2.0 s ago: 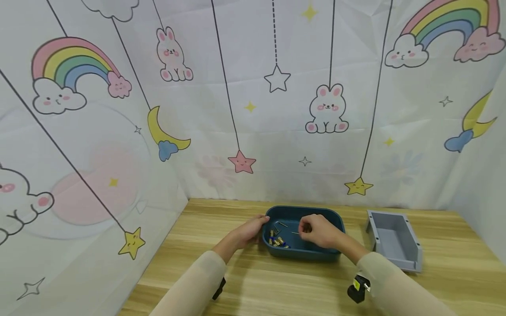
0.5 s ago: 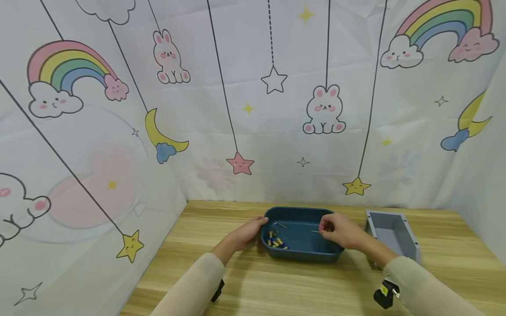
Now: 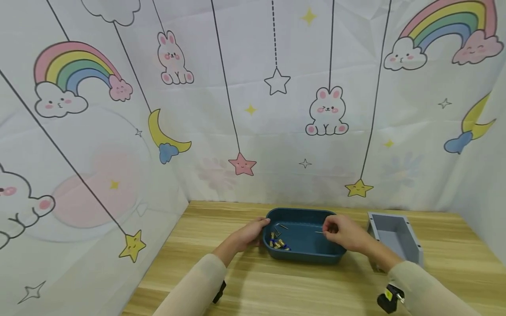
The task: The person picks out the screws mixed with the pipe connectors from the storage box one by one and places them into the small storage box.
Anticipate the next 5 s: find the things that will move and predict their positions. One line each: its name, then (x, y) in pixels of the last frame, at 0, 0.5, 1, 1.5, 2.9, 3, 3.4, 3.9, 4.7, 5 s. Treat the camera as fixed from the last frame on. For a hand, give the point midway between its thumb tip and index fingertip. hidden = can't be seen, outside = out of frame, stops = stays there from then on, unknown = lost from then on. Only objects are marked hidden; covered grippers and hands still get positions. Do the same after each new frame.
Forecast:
small metal screw: (320, 232) (325, 229) (328, 228) (334, 225) (343, 219) (345, 220) (354, 219) (359, 220) (371, 217) (374, 217)
right hand: (318, 232) (322, 230) (325, 228) (331, 225) (340, 221) (342, 221) (350, 220) (355, 220) (365, 217) (370, 218)

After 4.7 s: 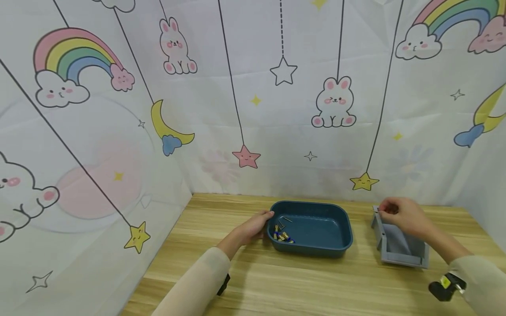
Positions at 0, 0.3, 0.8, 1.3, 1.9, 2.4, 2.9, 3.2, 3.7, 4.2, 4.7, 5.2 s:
small metal screw: (377, 212) (380, 211) (383, 213) (389, 213) (391, 216) (396, 236) stops
right hand: (370, 212) (375, 213) (378, 214) (383, 214) (385, 214) (381, 214) (374, 213) (368, 211) (358, 211) (349, 211) (341, 212) (334, 211)

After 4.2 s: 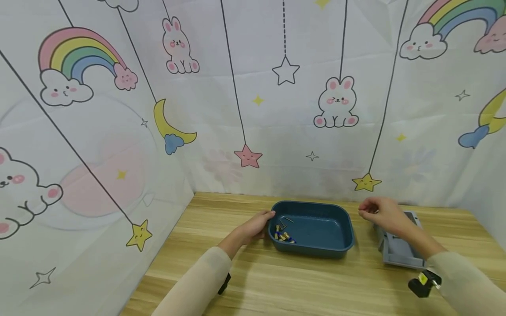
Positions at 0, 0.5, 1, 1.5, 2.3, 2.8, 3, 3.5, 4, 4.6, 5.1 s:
right hand: (351, 211) (343, 212) (335, 212) (332, 209) (317, 211) (309, 215) (307, 216) (302, 219) (296, 220) (287, 220) (279, 221)

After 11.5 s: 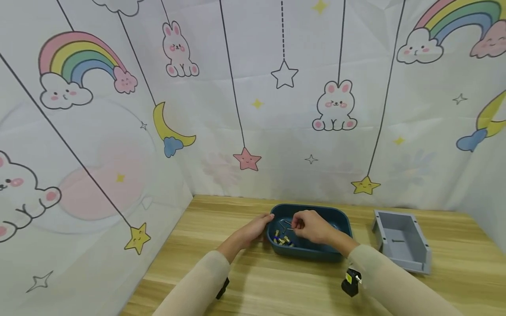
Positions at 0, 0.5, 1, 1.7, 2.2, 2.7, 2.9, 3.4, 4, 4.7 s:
small metal screw: (292, 229) (296, 228) (304, 229) (314, 226) (319, 226) (320, 223) (321, 223) (325, 219) (334, 213) (343, 212)
right hand: (289, 228) (294, 227) (302, 228) (311, 225) (315, 226) (317, 223) (317, 223) (323, 218) (330, 214) (338, 212)

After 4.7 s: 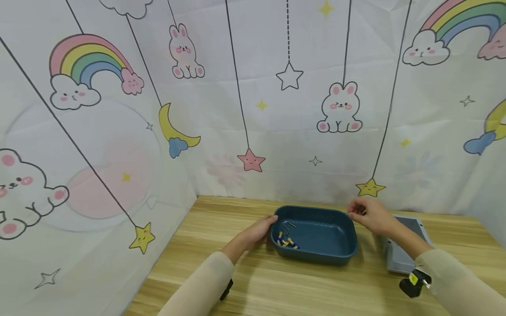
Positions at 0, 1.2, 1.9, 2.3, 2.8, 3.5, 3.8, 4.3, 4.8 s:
small metal screw: (347, 214) (374, 216) (383, 218) (387, 218) (388, 220) (389, 219) (391, 223) (413, 250) (413, 250)
right hand: (342, 214) (368, 214) (376, 218) (381, 219) (384, 220) (384, 219) (384, 220) (382, 218) (372, 215)

